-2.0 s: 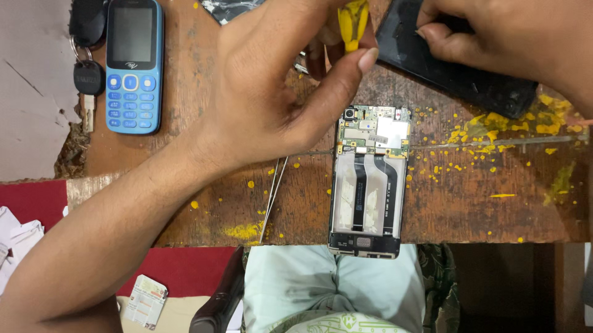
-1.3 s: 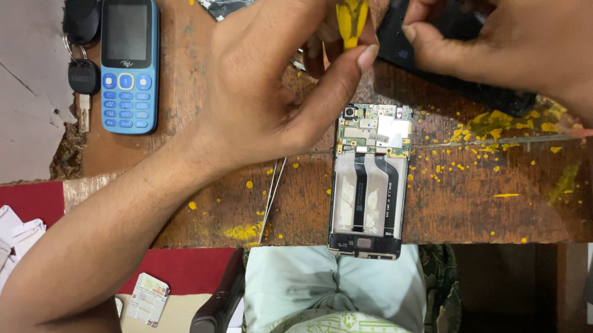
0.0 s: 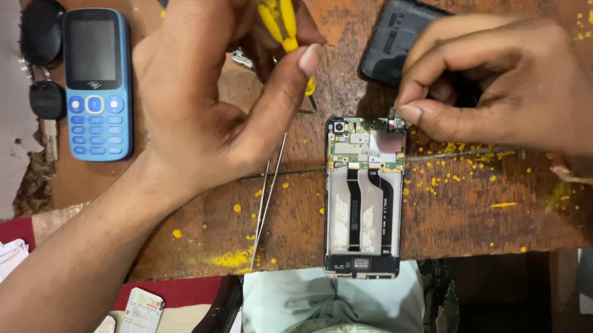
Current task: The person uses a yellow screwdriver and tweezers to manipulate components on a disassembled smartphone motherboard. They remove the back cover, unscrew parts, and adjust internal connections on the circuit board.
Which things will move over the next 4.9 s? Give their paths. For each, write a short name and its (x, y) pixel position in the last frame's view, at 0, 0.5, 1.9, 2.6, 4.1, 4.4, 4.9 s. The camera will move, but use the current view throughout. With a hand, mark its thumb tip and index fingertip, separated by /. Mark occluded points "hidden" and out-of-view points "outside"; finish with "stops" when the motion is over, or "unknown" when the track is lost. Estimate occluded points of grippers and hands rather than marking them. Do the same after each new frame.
yellow screwdriver: (291, 46) (282, 50) (319, 65) (314, 57) (308, 59) (310, 61) (303, 58)
left hand: (278, 55)/(270, 19) (266, 63)/(252, 6) (313, 82)/(285, 4) (307, 80)/(275, 3) (311, 72)/outside (307, 76)/(271, 1) (296, 77)/(262, 11)
right hand: (409, 116)/(408, 108) (425, 148)/(413, 129) (453, 133)/(439, 117) (432, 141)/(427, 122) (438, 138)/(409, 121) (437, 139)/(408, 120) (422, 137)/(403, 113)

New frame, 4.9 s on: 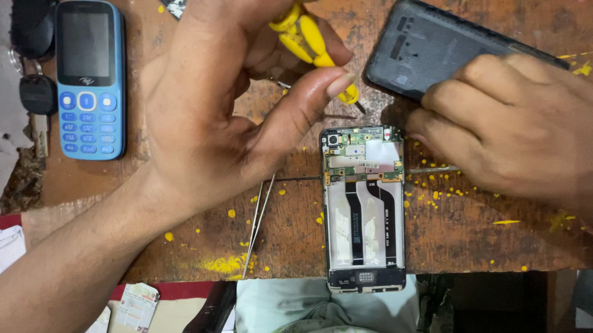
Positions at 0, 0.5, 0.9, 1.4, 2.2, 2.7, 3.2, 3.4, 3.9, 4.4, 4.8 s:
yellow screwdriver: (324, 62) (324, 58) (328, 61) (328, 63) (348, 87) (359, 91) (351, 88) (346, 84) (357, 99) (362, 98) (357, 96)
disassembled smartphone: (364, 208) (364, 208) (364, 208) (359, 208) (368, 207) (376, 207) (371, 206) (368, 207) (371, 207) (380, 209) (382, 208)
left hand: (313, 80)/(284, 8) (314, 81)/(288, 9) (308, 94)/(293, 15) (310, 95)/(300, 19) (331, 106)/(337, 32) (333, 109)/(343, 32) (331, 109)/(340, 33) (329, 110)/(337, 33) (336, 116)/(354, 39) (335, 117)/(353, 42) (332, 117)/(350, 37)
right hand: (433, 143)/(416, 117) (425, 149)/(417, 119) (415, 137)/(414, 113) (412, 144)/(412, 118) (437, 146)/(404, 120) (432, 142)/(403, 123) (412, 145)/(402, 118) (419, 155)/(409, 124) (413, 153)/(413, 126) (413, 153)/(408, 128) (411, 154)/(414, 130)

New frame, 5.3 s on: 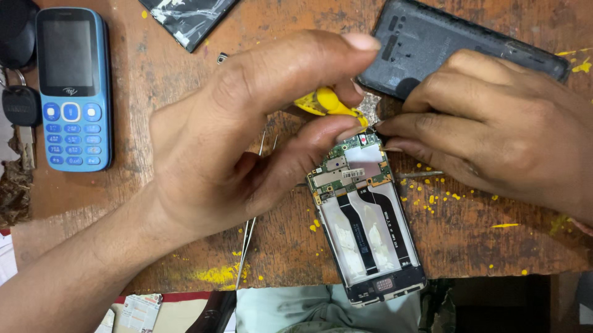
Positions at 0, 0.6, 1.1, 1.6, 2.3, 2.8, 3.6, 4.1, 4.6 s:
yellow screwdriver: (339, 109) (338, 104) (332, 112) (325, 98) (321, 103) (319, 102) (320, 99) (315, 100) (300, 128)
disassembled smartphone: (366, 217) (366, 218) (369, 221) (380, 217) (393, 208) (394, 208) (395, 207) (392, 207) (388, 221)
left hand: (315, 130)/(325, 56) (306, 139)/(315, 64) (318, 135)/(312, 70) (310, 127)/(311, 56) (319, 125)/(334, 52) (316, 123)/(338, 55) (295, 124)/(316, 52) (307, 114)/(316, 53) (321, 143)/(319, 78)
right hand: (399, 159)/(397, 131) (400, 157)/(395, 129) (398, 189)/(384, 131) (401, 206)/(383, 142) (406, 183)/(371, 126) (408, 185)/(371, 133) (407, 182)/(373, 130) (403, 184)/(367, 133) (393, 197)/(358, 148)

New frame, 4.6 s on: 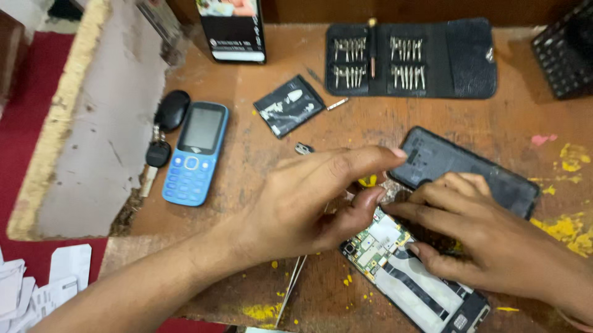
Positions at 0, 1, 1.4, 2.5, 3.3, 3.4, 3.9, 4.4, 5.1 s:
yellow screwdriver: (369, 182) (371, 116) (367, 117) (357, 157) (360, 161) (359, 160) (363, 166) (376, 199) (358, 185)
disassembled smartphone: (411, 272) (435, 234) (430, 220) (437, 209) (436, 209) (435, 208) (435, 210) (440, 214) (437, 211)
black phone back cover: (463, 176) (463, 176) (469, 140) (461, 123) stops
left hand: (378, 194)/(388, 156) (376, 132)/(369, 52) (365, 127)/(355, 56) (352, 170)/(339, 112) (354, 174)/(340, 113) (353, 174)/(338, 114) (359, 182)/(354, 125) (363, 210)/(380, 159) (348, 207)/(369, 164)
right hand: (416, 252)/(389, 209) (440, 218)/(385, 193) (451, 207)/(396, 186) (415, 283)/(393, 226) (410, 286)/(394, 228) (410, 285)/(393, 227) (411, 285)/(394, 227) (412, 282)/(407, 232) (412, 283)/(396, 228)

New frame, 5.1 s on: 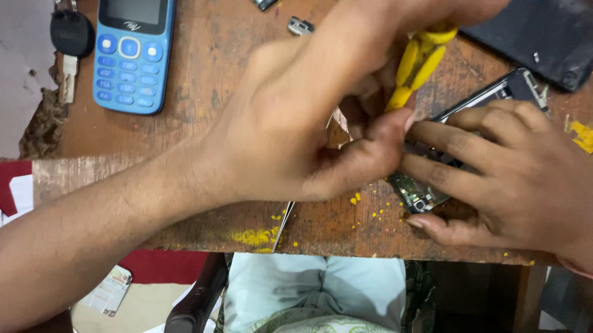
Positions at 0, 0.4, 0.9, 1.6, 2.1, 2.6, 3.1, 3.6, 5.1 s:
yellow screwdriver: (399, 98) (303, 200) (274, 220) (202, 125) stops
metal tweezers: (290, 206) (290, 206) (283, 155) (292, 142) (273, 228) (284, 230) (287, 229) (287, 230) (322, 208)
disassembled smartphone: (465, 141) (463, 143) (453, 146) (444, 149) (447, 148) (444, 152) (443, 153) (443, 155) (441, 158)
left hand: (377, 131)/(431, 60) (322, 211)/(291, 173) (285, 237)/(243, 255) (277, 169)/(275, 135) (260, 248)/(254, 215) (278, 248)/(268, 224) (281, 245)/(274, 223) (282, 250)/(275, 222) (312, 230)/(311, 206)
right hand: (418, 220)/(409, 160) (422, 225)/(397, 167) (435, 237)/(394, 193) (427, 242)/(388, 201) (423, 247)/(384, 192) (420, 245)/(384, 187) (421, 246)/(384, 186) (420, 249)/(382, 189) (422, 240)/(390, 173)

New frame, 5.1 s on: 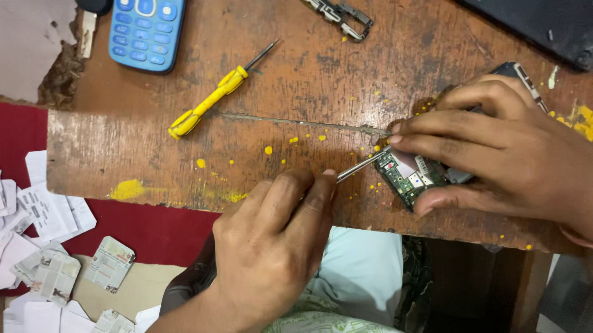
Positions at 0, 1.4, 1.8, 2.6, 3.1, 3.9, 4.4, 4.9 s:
left hand: (328, 197)/(330, 173) (317, 208)/(321, 175) stops
right hand: (432, 217)/(406, 150) (432, 214)/(398, 160) (433, 215)/(398, 160) (431, 215)/(398, 161) (431, 216)/(397, 162) (431, 216)/(396, 161) (430, 215)/(402, 166) (431, 217)/(403, 167)

